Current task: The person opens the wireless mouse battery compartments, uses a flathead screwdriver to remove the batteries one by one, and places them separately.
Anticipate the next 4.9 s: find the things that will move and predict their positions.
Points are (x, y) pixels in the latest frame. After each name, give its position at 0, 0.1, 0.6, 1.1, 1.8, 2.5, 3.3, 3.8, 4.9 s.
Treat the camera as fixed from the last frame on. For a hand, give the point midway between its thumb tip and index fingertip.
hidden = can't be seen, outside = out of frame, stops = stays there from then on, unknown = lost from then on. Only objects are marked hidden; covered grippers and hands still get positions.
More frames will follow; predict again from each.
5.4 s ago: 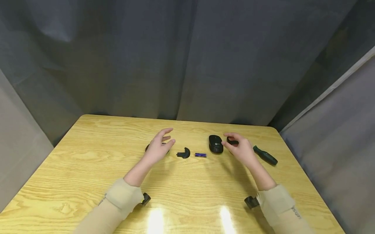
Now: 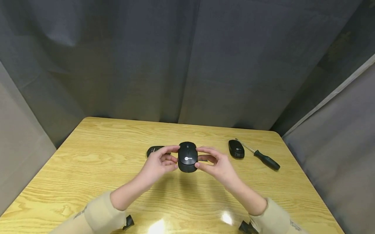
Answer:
black wireless mouse: hidden (186, 159) (184, 160) (186, 159) (186, 163) (184, 166) (184, 172) (187, 169) (186, 169)
black battery cover: hidden hidden hidden hidden (189, 154) (191, 158) (192, 175) (195, 173) (194, 173)

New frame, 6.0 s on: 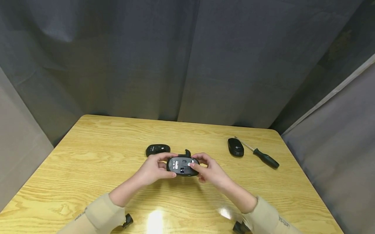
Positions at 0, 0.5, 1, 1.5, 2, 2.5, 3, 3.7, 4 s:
black wireless mouse: (182, 166) (179, 166) (169, 158) (166, 153) (167, 154) (166, 151) (165, 151) stops
black battery cover: (194, 170) (195, 169) (196, 171) (189, 172) (185, 172) stops
left hand: (183, 165) (179, 164) (169, 157) (167, 152) (168, 152) (166, 149) stops
right hand: (196, 161) (201, 161) (202, 163) (196, 165) (193, 165) (192, 167) (195, 166) (213, 154) (225, 148)

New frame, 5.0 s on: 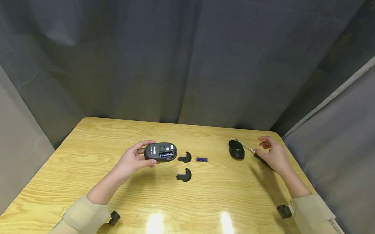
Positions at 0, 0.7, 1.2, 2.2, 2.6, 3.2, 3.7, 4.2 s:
green-handled flathead screwdriver: (260, 157) (260, 157) (260, 156) (261, 155) (261, 150) (261, 143) (258, 138) (252, 136)

